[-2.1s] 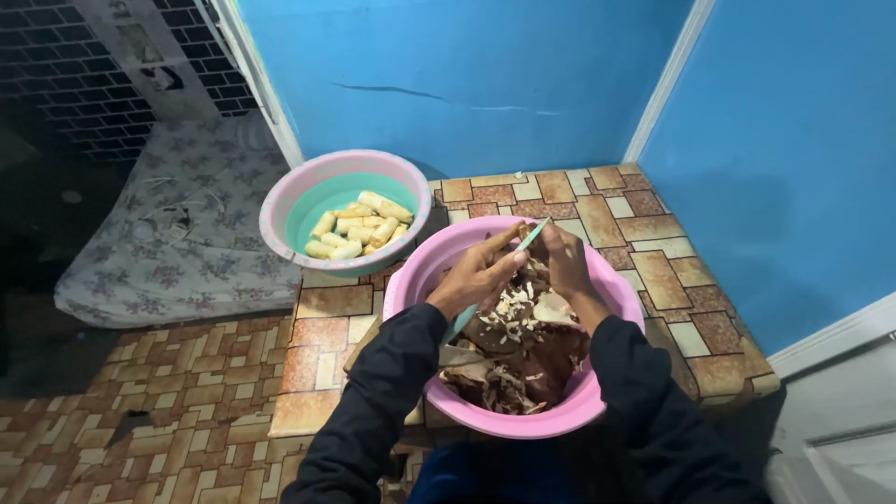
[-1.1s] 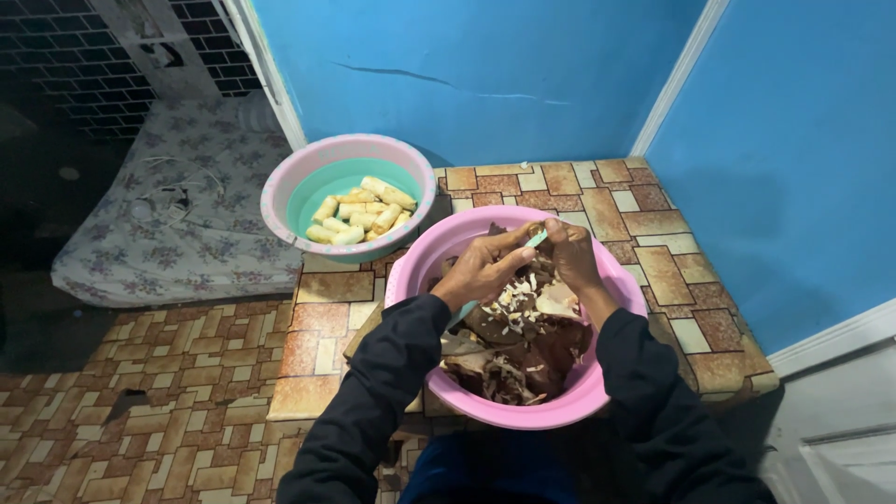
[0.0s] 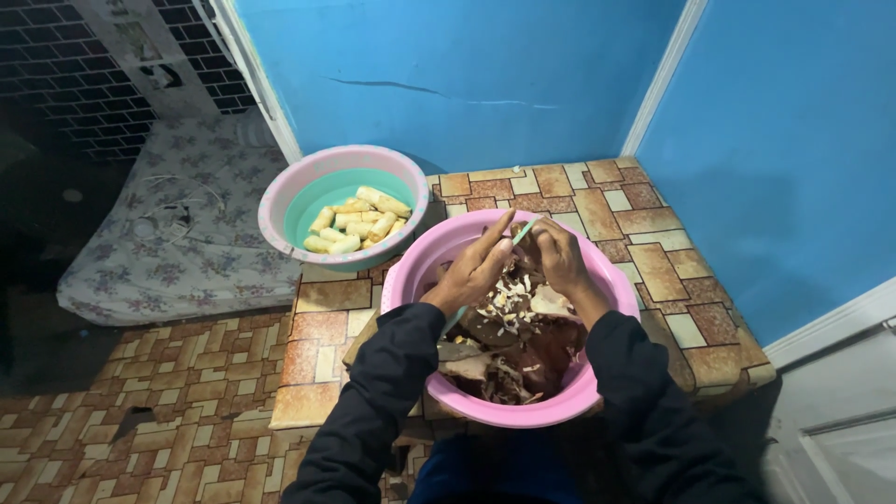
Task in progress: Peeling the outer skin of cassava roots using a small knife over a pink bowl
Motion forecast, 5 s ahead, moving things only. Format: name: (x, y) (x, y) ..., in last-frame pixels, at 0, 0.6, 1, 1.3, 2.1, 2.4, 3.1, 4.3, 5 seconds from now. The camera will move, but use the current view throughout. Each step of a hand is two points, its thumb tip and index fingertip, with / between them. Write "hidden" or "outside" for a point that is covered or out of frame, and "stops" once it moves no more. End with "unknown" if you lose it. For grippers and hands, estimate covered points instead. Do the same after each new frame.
brown cassava root piece: (529, 245) (528, 247) (524, 252) (523, 252) (516, 258) (512, 257) (510, 255) (524, 221) (540, 228)
left hand: (507, 243)/(516, 205) (517, 244)/(518, 213) (517, 244)/(523, 214) (519, 240)/(516, 239) (514, 235)/(502, 256) (506, 233)/(500, 254) (501, 227)/(505, 249) (513, 263)/(515, 223) (517, 273)/(525, 231)
right hand: (536, 230)/(529, 247) (543, 225)/(534, 241) (532, 228)/(529, 265) (532, 231)/(531, 264) (525, 238)/(526, 263) (516, 235)/(526, 264) (508, 237)/(515, 258) (534, 198)/(508, 211) (564, 204)/(532, 211)

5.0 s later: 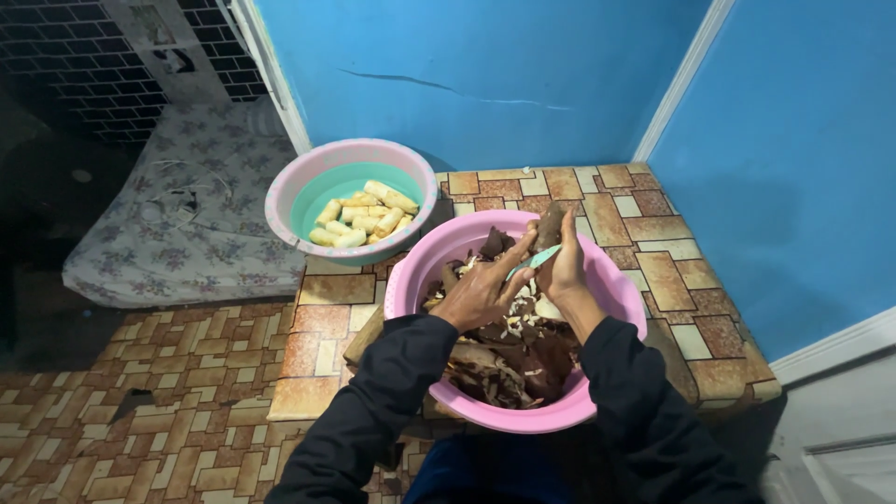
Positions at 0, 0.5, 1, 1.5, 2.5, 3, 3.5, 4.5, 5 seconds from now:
brown cassava root piece: (549, 232) (553, 232) (545, 228) (547, 228) (558, 223) (550, 224) (555, 229) (539, 209) (541, 207)
left hand: (525, 277)/(534, 234) (533, 271)/(546, 236) (526, 270)/(538, 239) (532, 269)/(545, 244) (529, 276)/(540, 239) (526, 267)/(540, 236) (535, 276)/(542, 239) (511, 219)/(520, 200) (521, 222)/(518, 182)
right hand: (574, 209)/(541, 215) (574, 217)/(545, 226) (568, 211)/(536, 220) (566, 208)/(532, 213) (585, 190)/(536, 212) (576, 203)/(532, 227) (577, 216)/(539, 228) (551, 187)/(526, 192) (557, 189)/(537, 194)

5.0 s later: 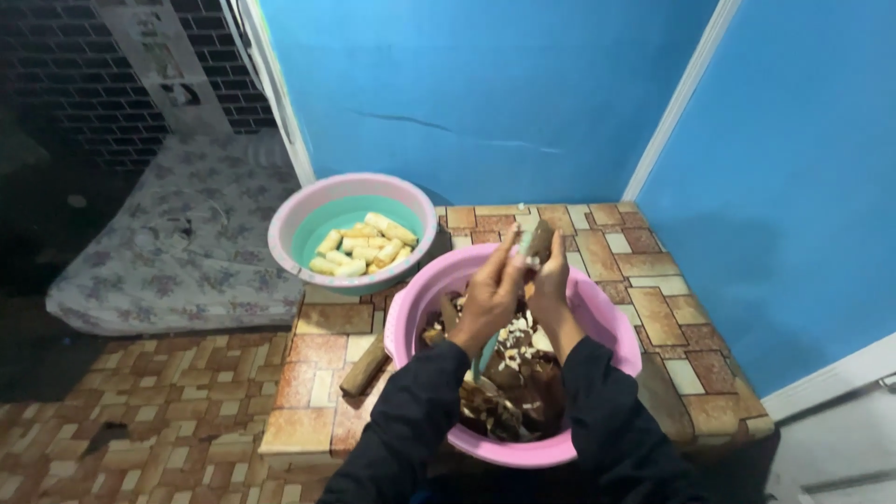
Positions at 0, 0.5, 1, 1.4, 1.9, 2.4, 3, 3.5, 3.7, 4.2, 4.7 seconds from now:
left hand: (523, 258)/(520, 220) (544, 281)/(537, 241) (536, 275)/(537, 250) (524, 269)/(526, 244) (539, 286)/(536, 246) (538, 289)/(540, 252) (534, 286)/(537, 257) (527, 289)/(534, 267) (521, 275)/(529, 249) (533, 287)/(527, 244) (533, 281)/(533, 247)
right hand: (555, 227)/(535, 231) (558, 225)/(540, 224) (558, 233)/(541, 230) (559, 230)/(536, 230) (586, 230)/(535, 213) (545, 240)/(536, 217) (540, 232)/(530, 224) (541, 227)/(526, 232) (560, 221)/(526, 223) (576, 224)/(523, 218) (540, 238)/(519, 224)

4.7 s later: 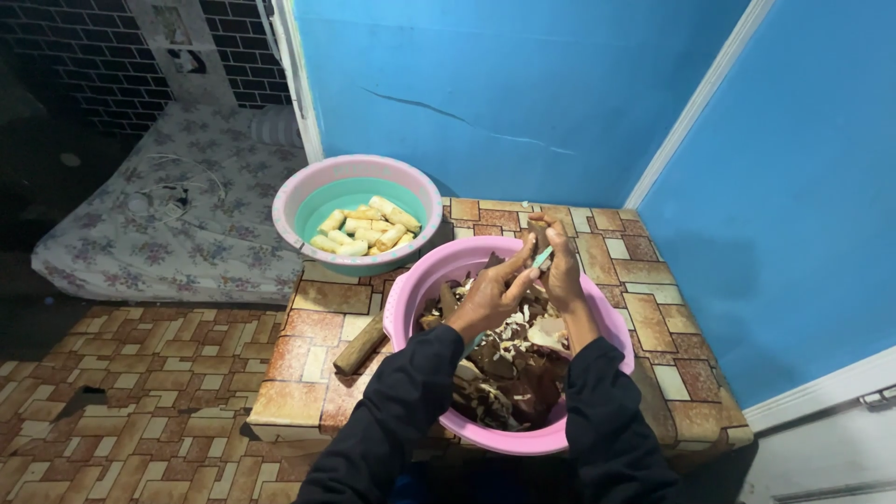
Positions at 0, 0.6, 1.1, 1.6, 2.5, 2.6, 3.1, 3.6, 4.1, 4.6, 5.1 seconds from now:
small teal knife: (511, 295) (507, 292) (500, 279) (509, 291) stops
left hand: (538, 271)/(541, 237) (536, 269)/(542, 242) (523, 261)/(530, 234) stops
right hand: (549, 229)/(528, 214) (548, 225)/(529, 216) (546, 224)/(523, 223) (559, 224)/(531, 210) (541, 225)/(523, 218) (541, 225)/(525, 219) (566, 215)/(534, 219) (548, 228)/(527, 212) (541, 227)/(525, 216) (536, 227)/(523, 222) (560, 219)/(526, 214)

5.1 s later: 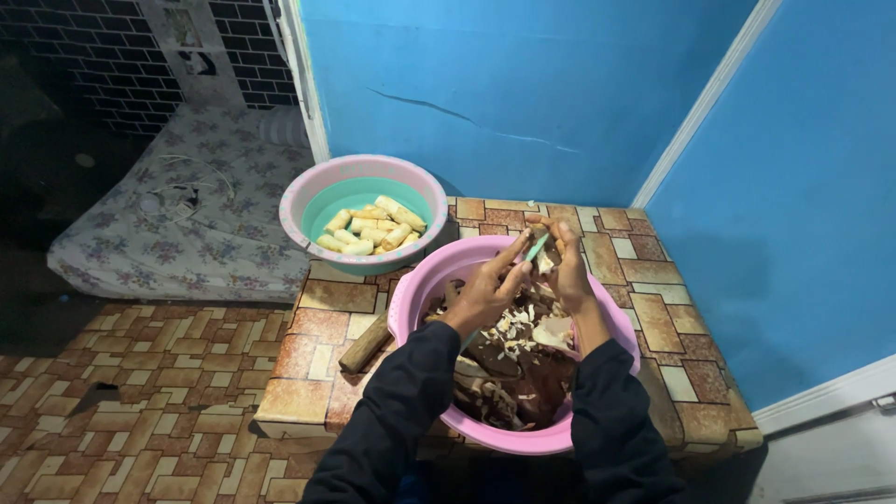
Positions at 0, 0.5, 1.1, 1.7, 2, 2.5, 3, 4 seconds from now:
small teal knife: (508, 284) (506, 291) (502, 276) stops
left hand: (528, 266)/(532, 230) (534, 267)/(541, 229) (528, 265)/(537, 236) (530, 264)/(536, 228) (525, 271)/(532, 243) (514, 253)/(517, 228) (529, 261)/(529, 217) (519, 267)/(527, 241)
right hand: (561, 219)/(528, 214) (544, 227)/(521, 221) (543, 228)/(524, 229) (545, 224)/(525, 228) (538, 230)/(523, 233) (550, 218)/(524, 215) (553, 221)/(523, 209) (524, 232)/(509, 236)

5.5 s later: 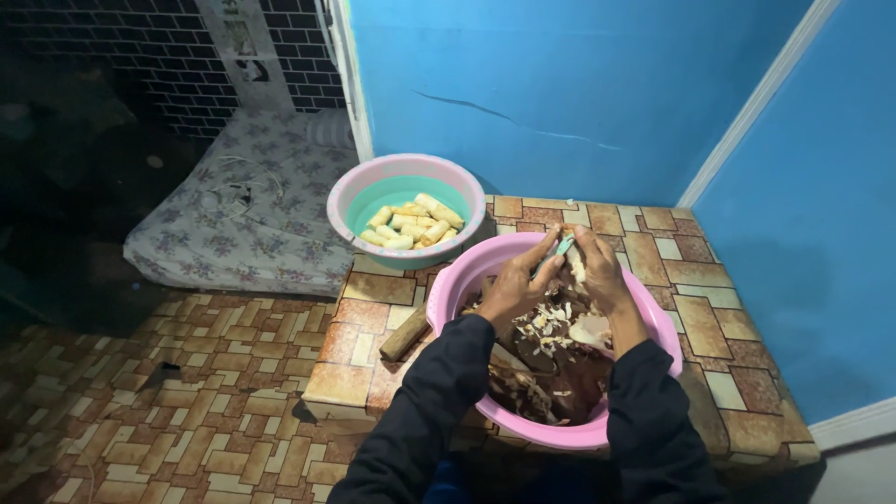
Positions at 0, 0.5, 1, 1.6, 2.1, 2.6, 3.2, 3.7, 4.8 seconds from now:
small teal knife: (532, 276) (534, 271) (539, 275) (536, 278) (543, 278) (553, 292) (549, 286) (549, 292) (541, 295)
brown cassava root piece: (574, 260) (576, 259) (577, 257) (581, 268) (594, 251) (601, 245) (593, 248) stops
left hand: (563, 260)/(566, 225) (561, 262)/(569, 236) (564, 259)/(570, 227) (560, 269)/(568, 245) (572, 266)/(581, 232) (578, 280)/(586, 244) (574, 279)/(585, 252) (575, 280)/(584, 242) (569, 272)/(574, 233)
right hand: (574, 227)/(558, 241) (574, 230)/(563, 234) (577, 229)/(563, 239) (573, 235)/(563, 243) (627, 221)/(583, 225) (627, 232)/(609, 213) (589, 237)/(594, 224) (616, 225)/(585, 209) (608, 236)/(592, 217)

